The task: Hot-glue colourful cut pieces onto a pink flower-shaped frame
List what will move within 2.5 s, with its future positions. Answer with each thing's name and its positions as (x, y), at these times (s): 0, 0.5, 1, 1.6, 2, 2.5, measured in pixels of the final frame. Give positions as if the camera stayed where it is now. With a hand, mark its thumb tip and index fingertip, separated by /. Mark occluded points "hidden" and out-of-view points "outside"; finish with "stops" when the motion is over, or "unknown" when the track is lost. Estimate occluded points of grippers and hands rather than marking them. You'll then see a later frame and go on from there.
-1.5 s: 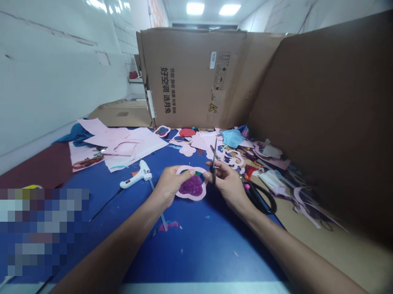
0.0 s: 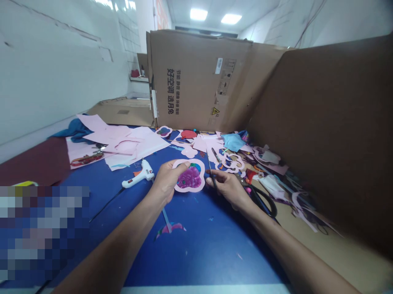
pink flower-shaped frame with purple and green pieces: (189, 176) (191, 174) (191, 173) (190, 174) (194, 179) (199, 188)
black-handled scissors: (211, 173) (213, 172) (215, 169) (217, 166) (222, 164) (222, 165)
left hand: (194, 162)/(191, 164) (189, 158)/(190, 164) (188, 161)/(189, 163) (193, 173)/(192, 164) (199, 173)/(197, 169) (207, 181)/(204, 179)
right hand: (203, 182)/(204, 174) (204, 183)/(204, 173) (204, 184)/(205, 173) (208, 182)/(208, 168) (213, 175)/(214, 162) (212, 178)/(212, 166)

